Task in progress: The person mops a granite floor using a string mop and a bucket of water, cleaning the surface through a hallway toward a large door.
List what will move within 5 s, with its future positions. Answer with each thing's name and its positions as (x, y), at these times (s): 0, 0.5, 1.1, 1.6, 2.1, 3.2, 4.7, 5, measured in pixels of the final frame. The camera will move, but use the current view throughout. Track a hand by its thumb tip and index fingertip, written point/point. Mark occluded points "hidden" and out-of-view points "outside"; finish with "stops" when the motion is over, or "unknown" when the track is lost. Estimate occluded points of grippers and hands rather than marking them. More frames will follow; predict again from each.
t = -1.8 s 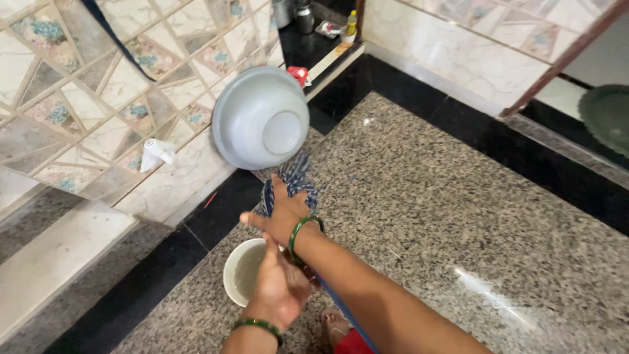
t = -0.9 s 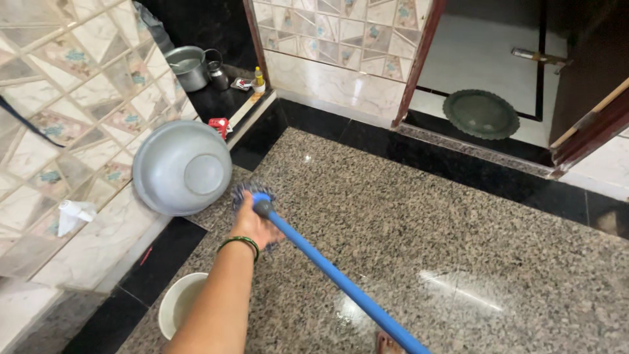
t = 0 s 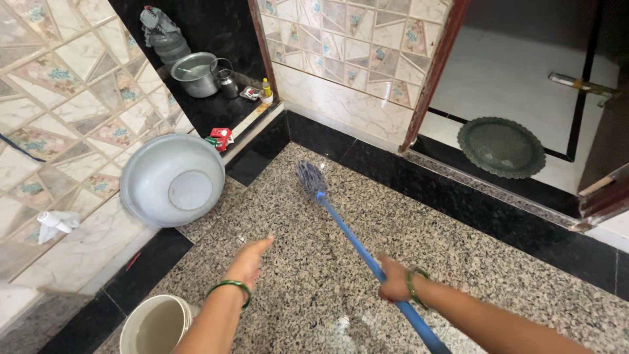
blue-handled string mop: (354, 239) (341, 216) (265, 132) (242, 135) (352, 169) (276, 132) (271, 79) (264, 97)
left hand: (272, 237)/(267, 238) (361, 249)/(367, 235) (281, 159)/(284, 160) (261, 169)/(261, 161) (391, 204)/(387, 198) (297, 166)/(297, 164) (287, 110)/(283, 107) (283, 128)/(279, 127)
right hand: (384, 292)/(378, 251) (395, 285)/(397, 279) (285, 169)/(289, 167) (271, 164)/(271, 154) (413, 186)/(409, 178) (306, 151)/(309, 150) (281, 99)/(283, 97) (284, 115)/(283, 111)

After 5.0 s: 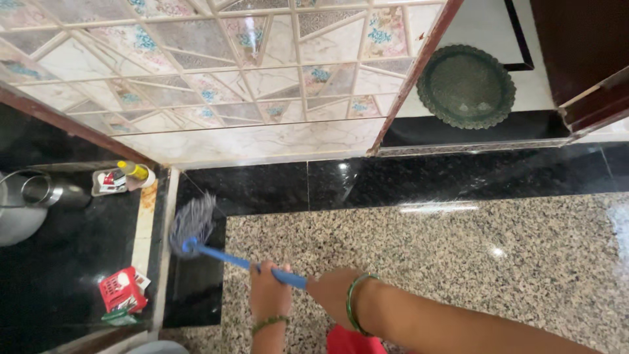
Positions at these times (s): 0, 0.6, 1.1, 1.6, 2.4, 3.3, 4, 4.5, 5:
blue-handled string mop: (228, 258) (283, 237) (460, 190) (414, 191) (308, 300) (567, 211) (302, 228) (295, 322) (522, 226)
left hand: (287, 267)/(274, 267) (336, 240)/(317, 240) (538, 223)/(511, 206) (472, 203)/(460, 198) (364, 272)/(346, 277) (618, 243)/(598, 224) (335, 243)/(330, 241) (328, 303)/(328, 304) (566, 214)/(533, 205)
right hand: (338, 311)/(313, 288) (390, 263)/(366, 253) (616, 266)/(601, 230) (585, 245)/(545, 212) (462, 311)/(428, 299) outside (392, 292)/(386, 279) (415, 334)/(399, 322) outside

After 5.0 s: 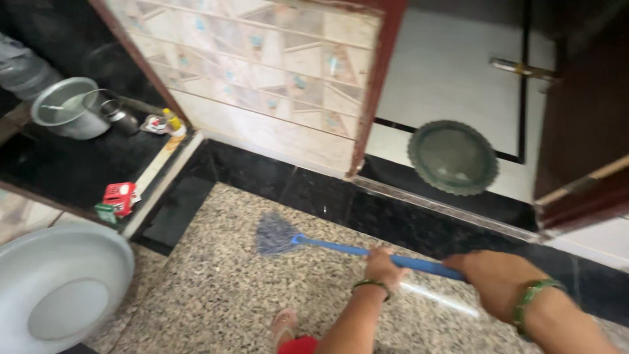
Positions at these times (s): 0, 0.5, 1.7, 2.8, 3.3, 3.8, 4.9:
blue-handled string mop: (342, 248) (421, 256) (180, 337) (235, 284) outside outside outside
left hand: (409, 269)/(392, 253) (476, 294)/(463, 276) (255, 316)/(250, 313) (286, 278)/(284, 270) outside (248, 353)/outside (251, 342)/(253, 342)
right hand: (484, 281)/(448, 268) (559, 346)/(548, 321) (285, 343)/(279, 339) (293, 328)/(287, 323) outside outside outside

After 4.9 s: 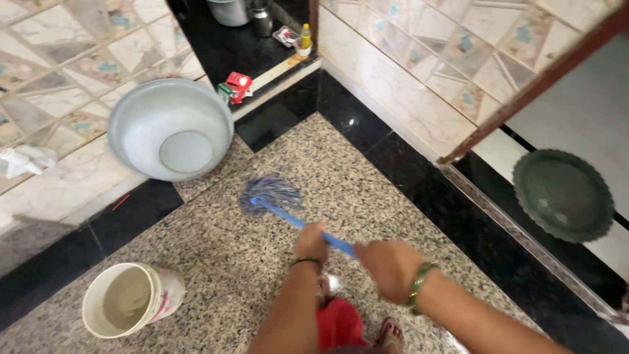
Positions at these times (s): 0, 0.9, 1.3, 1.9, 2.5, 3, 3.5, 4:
blue-handled string mop: (285, 215) (294, 240) (468, 270) (308, 277) outside (228, 297) (421, 192) (567, 253)
left hand: (327, 236)/(327, 237) (355, 248)/(343, 248) (549, 304)/(517, 294) (362, 286)/(353, 271) outside outside (393, 222)/(391, 218) (565, 266)/(552, 272)
right hand: (379, 268)/(359, 252) (422, 255)/(397, 249) outside outside/(409, 329) outside outside (364, 225)/(368, 219) (498, 241)/(504, 258)

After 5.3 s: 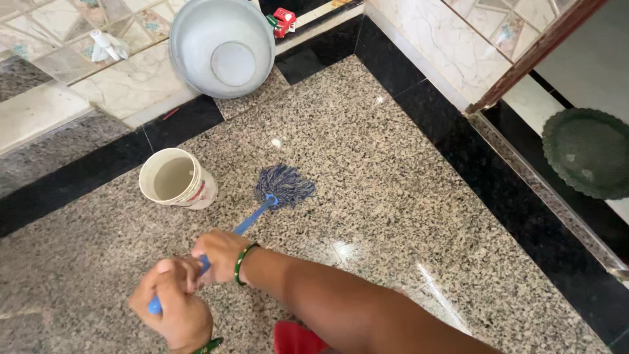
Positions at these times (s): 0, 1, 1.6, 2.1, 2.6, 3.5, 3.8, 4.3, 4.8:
blue-handled string mop: (248, 222) outside (437, 254) (281, 287) (407, 237) (545, 240) (428, 286) outside outside
left hand: (166, 262)/(188, 287) outside/(627, 224) (420, 288)/(415, 293) outside (371, 261)/(360, 285) (524, 244)/(523, 253) (397, 309)/(399, 317) outside outside
right hand: (201, 284)/(209, 267) (539, 215)/(537, 213) (354, 263)/(366, 266) outside/(239, 352) (330, 274)/(340, 264) (463, 243)/(471, 240) (349, 300)/(359, 291) outside outside

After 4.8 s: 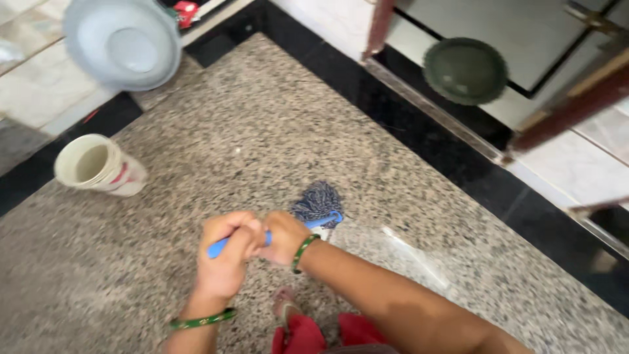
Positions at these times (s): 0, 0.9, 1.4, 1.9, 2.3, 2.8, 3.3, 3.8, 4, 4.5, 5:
blue-handled string mop: (314, 223) (460, 214) (368, 152) (458, 102) (537, 125) (518, 117) outside outside outside (540, 161) (536, 144)
left hand: (254, 227)/(252, 246) (448, 246)/(448, 237) (339, 214)/(338, 220) (424, 119)/(425, 125) (510, 135)/(510, 135) (475, 117)/(471, 130) outside outside outside (497, 143)/(493, 157) (481, 124)/(474, 141)
right hand: (250, 252)/(264, 246) (392, 243)/(397, 237) (347, 207)/(350, 202) (402, 143)/(405, 141) (471, 156)/(474, 157) (448, 141)/(452, 140) (563, 157)/(565, 163) outside (615, 178)/(616, 190) (462, 157)/(463, 161) (458, 150)/(461, 149)

